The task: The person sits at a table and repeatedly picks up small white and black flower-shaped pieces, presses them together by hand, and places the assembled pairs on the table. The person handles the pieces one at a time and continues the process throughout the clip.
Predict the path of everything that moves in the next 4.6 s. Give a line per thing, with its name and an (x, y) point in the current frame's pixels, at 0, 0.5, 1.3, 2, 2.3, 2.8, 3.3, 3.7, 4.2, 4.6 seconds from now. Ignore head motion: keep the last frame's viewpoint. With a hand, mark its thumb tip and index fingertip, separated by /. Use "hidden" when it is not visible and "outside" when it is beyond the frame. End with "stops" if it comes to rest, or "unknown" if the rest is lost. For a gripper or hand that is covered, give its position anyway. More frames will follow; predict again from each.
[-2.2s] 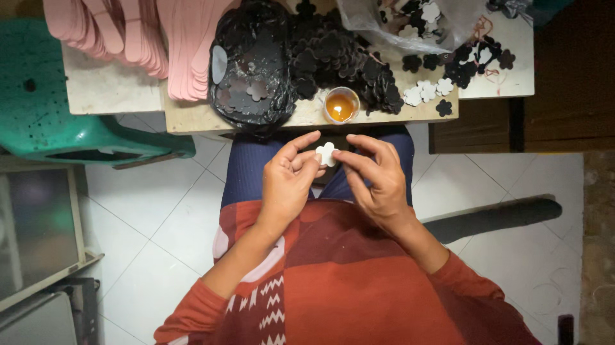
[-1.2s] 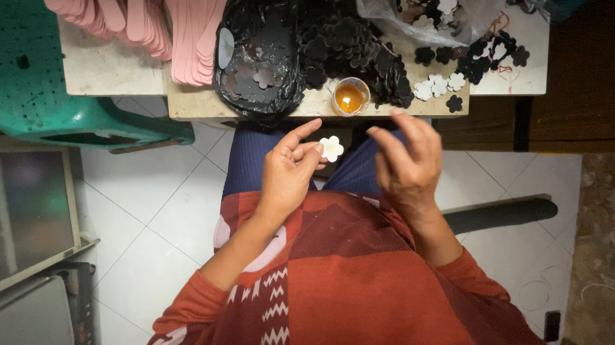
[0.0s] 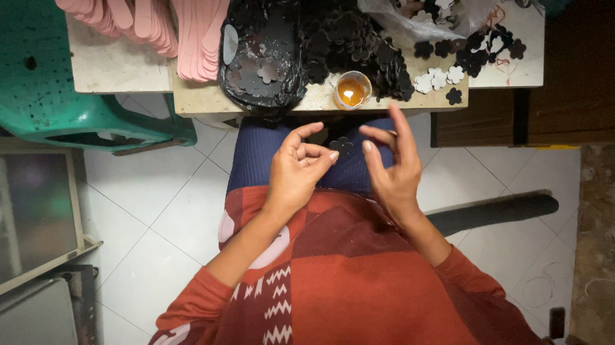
black-and-white flower piece: (341, 147) (339, 140) (348, 129) (334, 131) (338, 132) (333, 147) (327, 157) stops
dark brown flower piece: (268, 71) (268, 71) (267, 66) (247, 58) (271, 81) (318, 143) (318, 157) stops
left hand: (333, 155)/(319, 127) (331, 148)/(317, 121) (274, 75)/(266, 56) (237, 54)/(232, 51) (263, 72)/(265, 59) (309, 130)/(317, 121) (300, 140)/(317, 129) (304, 140)/(319, 128) stops
right hand: (365, 148)/(389, 109) (352, 148)/(388, 106) (361, 131)/(391, 95) (347, 132)/(374, 94) (351, 132)/(380, 92) (349, 145)/(362, 100) (343, 155)/(354, 112) (341, 153)/(357, 112) stops

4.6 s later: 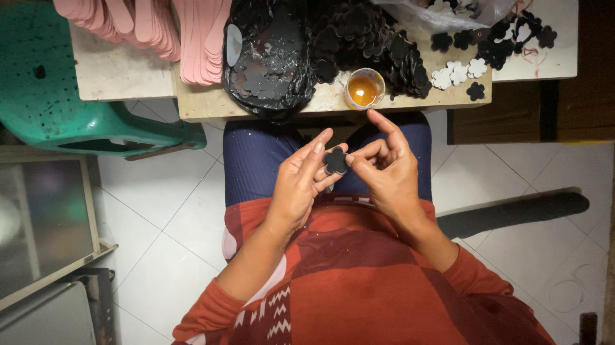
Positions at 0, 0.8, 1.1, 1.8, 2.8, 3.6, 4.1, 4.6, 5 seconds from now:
black-and-white flower piece: (335, 161) (339, 158) (341, 157) (342, 159) (416, 89) (444, 43) (429, 49) stops
dark brown flower piece: (333, 161) (338, 158) (340, 157) (342, 159) (417, 89) hidden hidden hidden hidden
black-and-white flower piece: (477, 68) (477, 68) (477, 68) (477, 68) (477, 68) (477, 68) (481, 81) (485, 93) (408, 162)
left hand: (319, 147)/(330, 131) (336, 159)/(329, 129) (338, 164)/(321, 129) (337, 164)/(329, 135) (338, 157)/(334, 135) (333, 159)/(331, 141) (337, 161)/(336, 144) (339, 161)/(339, 142) (382, 188)/(376, 147)
right hand: (351, 158)/(372, 114) (347, 163)/(363, 123) (353, 161)/(369, 123) (350, 166)/(367, 125) (425, 96)/(447, 78) (419, 74)/(439, 37) (477, 74)/(527, 41) (475, 82)/(521, 52) (410, 169)/(455, 184)

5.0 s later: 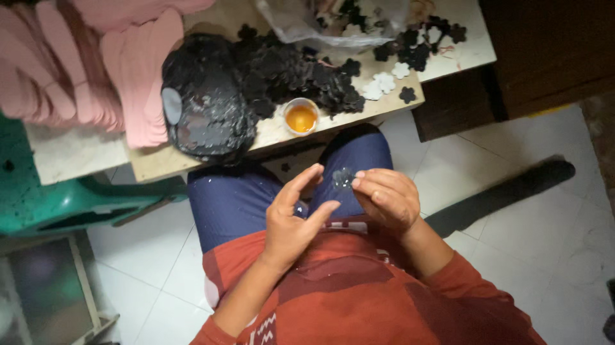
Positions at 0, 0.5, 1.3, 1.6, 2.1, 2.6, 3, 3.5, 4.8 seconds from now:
black-and-white flower piece: (343, 177) (314, 187) (315, 190) (310, 189) (301, 184) (293, 189) (292, 187) (291, 185) (301, 189)
left hand: (332, 206)/(314, 170) (302, 195)/(284, 163) (304, 197)/(271, 157) (306, 193)/(287, 159) (293, 183)/(297, 177) (288, 186)/(283, 172) (289, 188)/(284, 170) (286, 187)/(278, 168) (290, 193)/(279, 164)
right hand: (350, 183)/(378, 191) (325, 206)/(326, 186) (319, 217)/(336, 157) (316, 202)/(331, 184) (312, 168)/(327, 124) (291, 138)/(302, 120) (291, 136)/(301, 116) (300, 143)/(314, 125) (309, 196)/(299, 187)

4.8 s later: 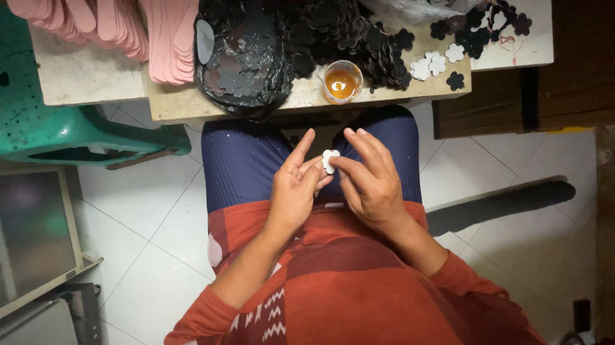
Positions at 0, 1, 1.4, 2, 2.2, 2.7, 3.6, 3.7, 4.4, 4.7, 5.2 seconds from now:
black-and-white flower piece: (331, 161) (336, 169) (341, 159) (339, 160) (340, 158) (335, 122) (339, 166) (340, 166) (336, 173) stops
dark brown flower piece: hidden hidden hidden hidden (227, 43) (336, 147) (327, 159) (327, 164) (333, 172) stops
gray oval piece: (204, 41) (204, 41) (204, 41) (221, 38) (221, 29) (218, 40) stops
left hand: (317, 163)/(309, 132) (322, 167)/(314, 138) (318, 152)/(318, 138) (227, 54)/(221, 51) (214, 29)/(214, 28) (337, 146)/(341, 139) (319, 155)/(323, 145) (320, 158)/(330, 146) (315, 154)/(334, 149) (316, 154)/(335, 150) (320, 160)/(327, 147)
right hand: (342, 169)/(336, 157) (354, 169)/(359, 139) (354, 163)/(368, 132) (352, 164)/(363, 136) (352, 162)/(364, 133) (352, 128)/(380, 93) (352, 164)/(365, 123) (352, 165)/(365, 125) (350, 168)/(360, 129) stops

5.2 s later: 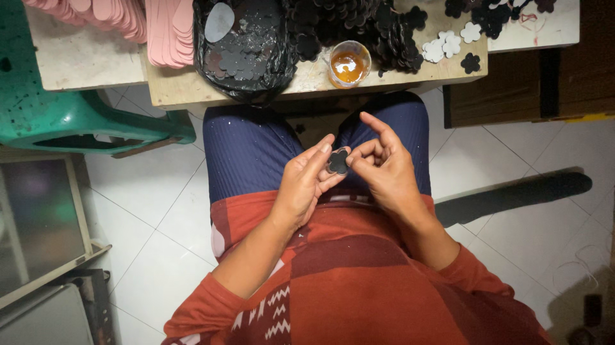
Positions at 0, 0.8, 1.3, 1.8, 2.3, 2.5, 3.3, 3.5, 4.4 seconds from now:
black-and-white flower piece: (337, 161) (340, 152) (343, 152) (346, 152) (337, 154) (340, 154) (347, 149) (345, 149) (351, 152)
dark brown flower piece: (336, 160) (339, 151) (342, 151) (346, 151) (337, 154) (340, 154) (347, 148) (345, 149) (351, 152)
left hand: (324, 148)/(332, 136) (338, 156)/(324, 122) (337, 156)/(312, 121) (340, 158)/(315, 121) (328, 151)/(309, 119) (332, 153)/(312, 119) (344, 163)/(326, 124) stops
right hand: (352, 159)/(363, 116) (350, 156)/(366, 116) (354, 154)/(372, 112) (355, 153)/(374, 111) (349, 167)/(365, 114) (353, 156)/(369, 113) (358, 151)/(377, 112) (358, 150)/(374, 114) (363, 146)/(373, 115)

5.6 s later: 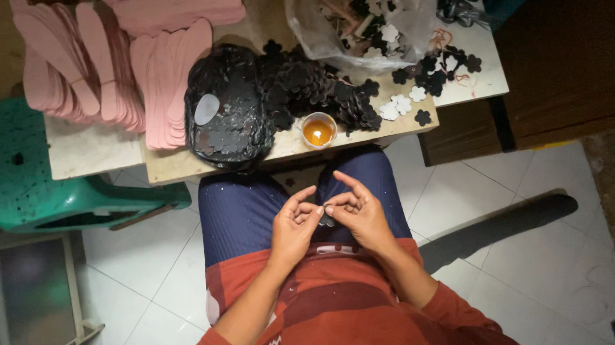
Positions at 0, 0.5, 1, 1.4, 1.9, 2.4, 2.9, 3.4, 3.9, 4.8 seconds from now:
black-and-white flower piece: (327, 217) (371, 97) hidden hidden hidden hidden hidden hidden hidden hidden
dark brown flower piece: (327, 217) (371, 97) hidden hidden hidden hidden hidden hidden hidden hidden
black-and-white flower piece: (417, 94) (417, 94) (417, 94) (417, 94) (421, 102) (372, 191) (321, 199) (321, 202) (326, 206) (329, 204)
left hand: (320, 210)/(313, 189) (301, 208)/(308, 214) (307, 214)/(302, 191) (322, 216)/(315, 191) (320, 210)/(317, 191) (347, 217)/(340, 190) (315, 210)/(301, 183) (314, 206)/(295, 182) (322, 205)/(310, 181) (324, 204)/(323, 189)
right hand: (331, 209)/(337, 174) (382, 94)/(415, 73) (394, 121)/(426, 98) (423, 110)/(467, 80) (414, 105)/(471, 74) (376, 191)/(422, 186) (334, 232)/(357, 192) (334, 209)/(350, 170) (336, 204)/(361, 164) (340, 196)/(371, 159)

